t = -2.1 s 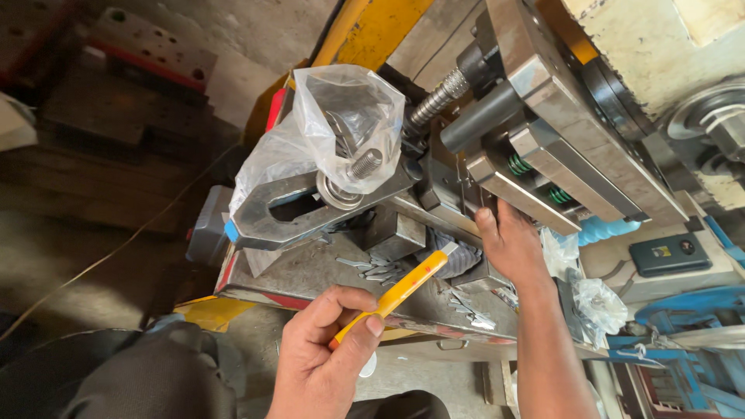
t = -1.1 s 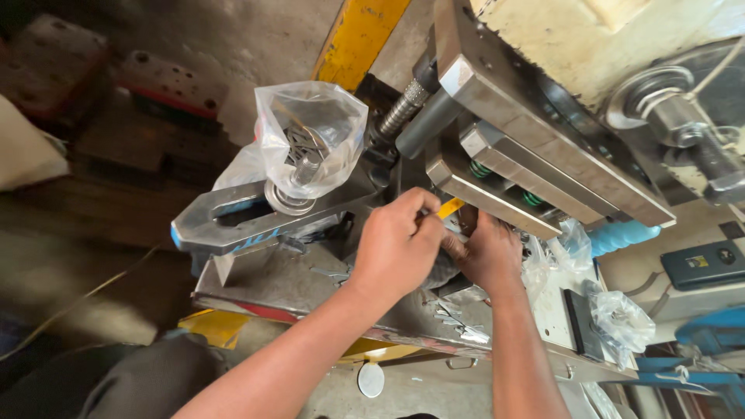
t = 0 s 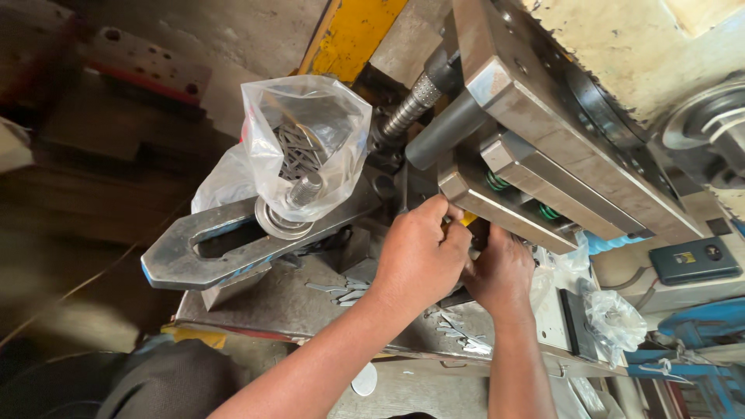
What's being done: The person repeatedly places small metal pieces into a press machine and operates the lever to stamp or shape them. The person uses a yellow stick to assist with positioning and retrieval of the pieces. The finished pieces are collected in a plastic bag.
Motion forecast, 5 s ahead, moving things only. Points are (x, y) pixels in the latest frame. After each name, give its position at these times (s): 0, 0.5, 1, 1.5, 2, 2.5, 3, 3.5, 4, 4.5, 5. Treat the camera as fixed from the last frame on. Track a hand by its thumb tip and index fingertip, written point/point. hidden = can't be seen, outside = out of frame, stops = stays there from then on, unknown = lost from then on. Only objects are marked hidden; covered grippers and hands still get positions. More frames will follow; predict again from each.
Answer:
yellow utility knife: (464, 219) (447, 215) (426, 246) (416, 253) (387, 258) (395, 272) (385, 260) (389, 276) (381, 271) (395, 282) (442, 239)
left hand: (461, 225)/(461, 225) (441, 221)/(443, 217) (416, 254)/(421, 251) (410, 262)/(413, 257) (377, 274)/(384, 262) (380, 278)/(385, 271) (377, 267)/(381, 264) (372, 285)/(374, 284) (367, 278)/(367, 278) (372, 292)/(374, 289) (432, 247)/(433, 244)
right hand: (453, 247)/(484, 220) (451, 245)/(487, 219) (443, 249)/(485, 216) (444, 252)/(496, 213) (442, 247)/(499, 209) (435, 326)/(444, 314) (432, 325)/(428, 342) (423, 335)/(428, 351) (420, 330)/(426, 345) (412, 347)/(419, 354) (403, 356)/(412, 356)

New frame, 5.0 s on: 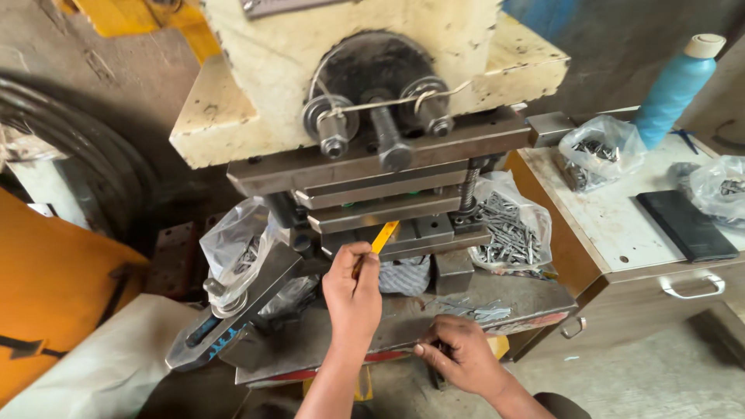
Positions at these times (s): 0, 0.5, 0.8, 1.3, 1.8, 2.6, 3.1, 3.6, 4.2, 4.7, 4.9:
yellow utility knife: (378, 244) (376, 260) (344, 277) (344, 289) (337, 284) (354, 238) (364, 236) (356, 282) (347, 292) stops
left hand: (373, 255)/(374, 253) (359, 281)/(360, 278) (328, 306)/(328, 302) (323, 322)/(323, 318) (316, 313)/(317, 308) (346, 239)/(347, 237) (359, 238)/(357, 237) (335, 301)/(334, 301) (332, 313)/(333, 315) stops
right hand: (418, 349)/(431, 346) (430, 322)/(435, 310) (413, 266)/(436, 210) (459, 253)/(465, 246) (522, 245)/(529, 235) (468, 308)/(469, 293) (491, 284)/(484, 279) (452, 280)/(456, 251) (426, 249)/(422, 217) (422, 253)/(422, 216) (419, 255)/(417, 214)

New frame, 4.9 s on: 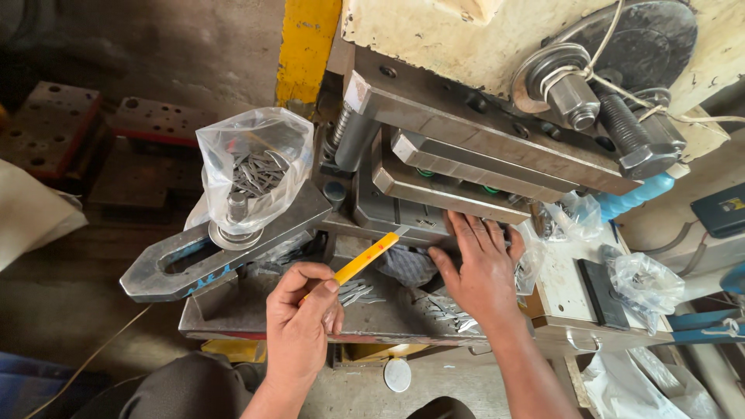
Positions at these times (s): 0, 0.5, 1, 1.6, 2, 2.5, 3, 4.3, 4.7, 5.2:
thin metal strip: hidden (474, 230) hidden hidden hidden hidden hidden (461, 231) (439, 207) (417, 182)
left hand: (331, 284)/(333, 284) (330, 285)/(332, 287) (334, 283)/(335, 283) (342, 286)/(343, 283) (348, 291)/(348, 289) (333, 295)/(333, 293) (322, 298)/(321, 296) (336, 290)/(339, 289) (346, 293)/(346, 290) (349, 292)/(348, 294)
right hand: (435, 252)/(455, 212) (470, 242)/(476, 237) (450, 256)/(475, 225) (435, 227)/(467, 194) (442, 223)/(468, 199) (429, 220)/(447, 188) (478, 306)/(480, 296) (472, 247)/(470, 238) (430, 223)/(448, 191) (442, 213)/(448, 179)

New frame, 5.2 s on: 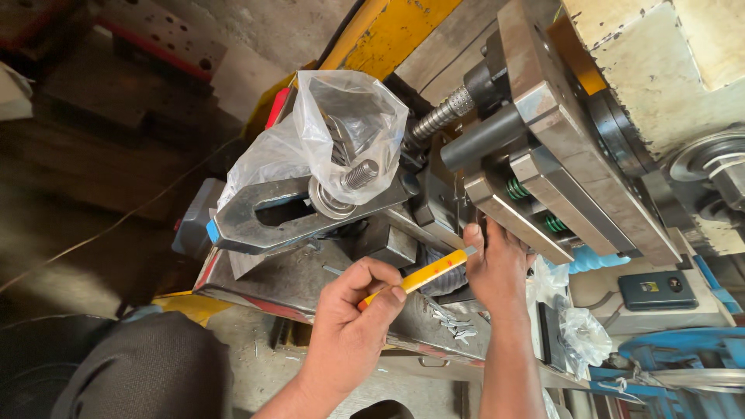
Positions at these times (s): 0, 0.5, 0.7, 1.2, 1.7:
right hand: (473, 235)/(487, 204) (470, 234)/(498, 214) (470, 233)/(498, 215) (476, 220)/(491, 203) (473, 224)/(494, 204)

